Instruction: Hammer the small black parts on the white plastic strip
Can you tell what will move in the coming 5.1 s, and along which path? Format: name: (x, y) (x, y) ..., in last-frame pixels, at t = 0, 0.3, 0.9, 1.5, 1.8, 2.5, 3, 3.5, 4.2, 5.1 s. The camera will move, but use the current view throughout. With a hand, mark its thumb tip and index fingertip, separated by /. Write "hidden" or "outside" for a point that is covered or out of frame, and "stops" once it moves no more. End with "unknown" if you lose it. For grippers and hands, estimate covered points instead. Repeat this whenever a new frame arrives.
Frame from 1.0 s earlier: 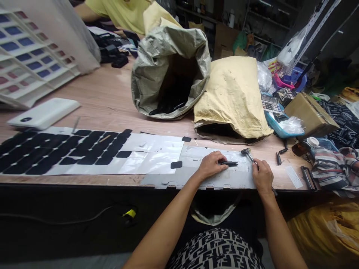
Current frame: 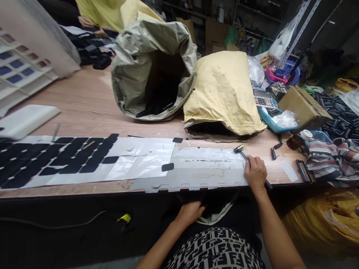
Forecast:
small metal hammer: (248, 160) (247, 160) (247, 160) (248, 160) (247, 161) (235, 169) (230, 170) (250, 159) stops
small black plastic part: hidden hidden (239, 139) (223, 161) (223, 160) (221, 159) (220, 158) (222, 158) (217, 205) hidden
left hand: (205, 206)/(208, 202) (235, 187)/(237, 187) (241, 141)/(239, 140) (221, 163)/(220, 159) (221, 162)/(221, 159) (220, 161)/(222, 158) (219, 161)/(222, 159) (220, 161)/(221, 158) (211, 207)/(214, 209) (227, 137)/(229, 133)
right hand: (249, 162)/(248, 157) (249, 162)/(248, 157) (249, 162)/(247, 157) (249, 161)/(248, 157) (249, 163)/(246, 157) (239, 172)/(235, 165) (234, 172)/(229, 166) (251, 161)/(249, 156) stops

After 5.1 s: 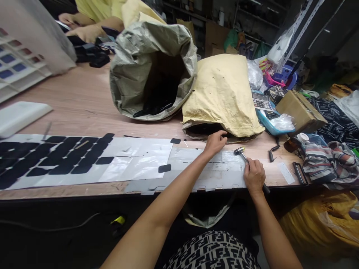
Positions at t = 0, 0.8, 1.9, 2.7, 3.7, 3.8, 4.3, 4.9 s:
small metal hammer: (247, 162) (246, 162) (235, 173) (237, 166) (244, 164) stops
small black plastic part: (225, 135) (219, 163) (219, 163) (217, 163) (217, 210) hidden hidden hidden
left hand: (226, 139)/(227, 135) (219, 164)/(220, 161) (218, 165)/(219, 163) (218, 166)/(219, 163) (213, 211)/(215, 211) (207, 207)/(209, 206) (221, 180)/(225, 179) (206, 137)/(207, 134)
right hand: (249, 164)/(247, 159) (248, 164)/(247, 159) (238, 178)/(234, 169) (241, 170)/(237, 163) (246, 167)/(244, 161) stops

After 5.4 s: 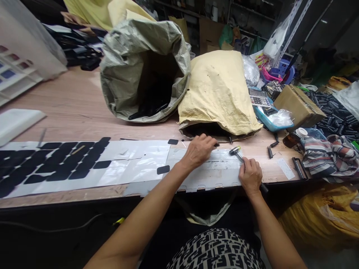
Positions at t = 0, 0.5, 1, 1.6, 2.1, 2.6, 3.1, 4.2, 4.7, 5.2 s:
small metal hammer: (243, 161) (243, 161) (235, 170) (230, 170) (247, 161) stops
small black plastic part: (214, 145) (219, 160) (218, 160) (218, 159) (219, 160) (225, 185) hidden hidden hidden hidden
small black plastic part: hidden hidden hidden hidden hidden hidden hidden hidden (213, 133) (220, 163)
left hand: (215, 146)/(215, 144) (217, 163)/(218, 158) (219, 163)/(218, 161) (218, 163)/(219, 162) (218, 163)/(218, 161) (221, 188)/(222, 184) (203, 211)/(208, 206) (219, 137)/(214, 133) (213, 136)/(214, 132) (219, 163)/(221, 162)
right hand: (245, 164)/(243, 158) (245, 164)/(244, 159) (239, 173)/(235, 166) (234, 174)/(229, 167) (249, 164)/(247, 159) stops

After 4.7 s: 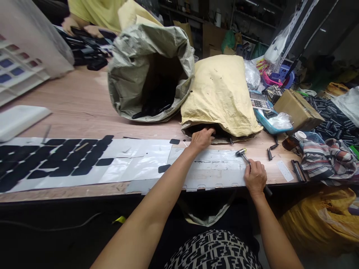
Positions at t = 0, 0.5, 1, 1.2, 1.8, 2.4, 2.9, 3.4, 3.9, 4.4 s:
small metal hammer: (248, 163) (248, 162) (244, 166) (236, 172) (227, 172) (247, 162) stops
small black plastic part: (214, 134) (220, 163) (219, 162) (219, 162) (217, 161) (220, 161) (211, 204) hidden hidden hidden
small black plastic part: hidden hidden hidden hidden hidden hidden hidden hidden (190, 132) (216, 164)
left hand: (213, 137)/(214, 133) (219, 163)/(221, 162) (217, 165)/(220, 161) (217, 164)/(220, 162) (216, 164)/(219, 164) (218, 163)/(220, 161) (206, 207)/(208, 209) (212, 155)/(210, 155) (195, 135)/(190, 136) (211, 166)/(217, 161)
right hand: (250, 165)/(249, 160) (249, 165)/(249, 160) (247, 170)/(244, 164) (238, 176)/(234, 169) (231, 176)/(226, 170) (249, 164)/(248, 160) stops

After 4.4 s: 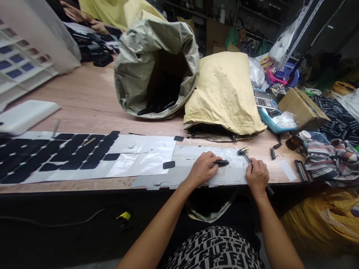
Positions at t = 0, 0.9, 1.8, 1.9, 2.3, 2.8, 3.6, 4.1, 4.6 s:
small metal hammer: (250, 162) (240, 169) (241, 164) (247, 162) (249, 161) (249, 161) (249, 162) (250, 162) (242, 168)
small black plastic part: (220, 162) (220, 160) (220, 160) (220, 160) (229, 181) hidden hidden hidden hidden
small black plastic part: hidden hidden hidden hidden hidden hidden (191, 130) (222, 162) (221, 160)
left hand: (215, 164)/(221, 159) (219, 163)/(221, 161) (218, 163)/(221, 160) (218, 162)/(220, 160) (224, 185)/(228, 179) (205, 203)/(210, 194) (194, 132)/(190, 133) (221, 164)/(222, 161) (221, 162)/(222, 161)
right hand: (251, 165)/(251, 159) (242, 173)/(238, 166) (244, 167)/(242, 162) (249, 164)/(247, 160) (251, 164)/(250, 159) (251, 164)/(250, 159) (251, 164)/(250, 159) (252, 165)/(250, 159) (245, 172)/(241, 166)

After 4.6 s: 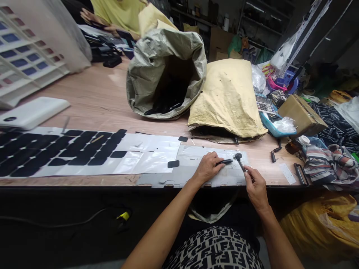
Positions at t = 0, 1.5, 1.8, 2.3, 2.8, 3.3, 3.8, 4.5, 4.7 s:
small metal hammer: (244, 170) (251, 164) (251, 164) (250, 164) (250, 164) (246, 167) (238, 171) (252, 163) (252, 164)
small black plastic part: (223, 161) (221, 206) hidden hidden hidden hidden hidden hidden hidden
small black plastic part: (236, 140) (236, 140) (236, 140) (237, 138) (222, 161) (222, 162) (223, 162) (223, 161) (228, 172)
left hand: (224, 164)/(225, 162) (218, 209)/(220, 207) (213, 212)/(215, 208) (240, 139)/(234, 140) (224, 163)/(223, 160) (223, 164)/(223, 161) (223, 164)/(224, 161) (223, 162)/(223, 161) (226, 176)/(228, 173)
right hand: (247, 173)/(243, 167) (252, 166)/(251, 161) (252, 166)/(251, 162) (252, 166)/(251, 162) (252, 166)/(251, 162) (250, 170)/(247, 165) (241, 174)/(237, 169) (253, 166)/(252, 162) (253, 166)/(252, 162)

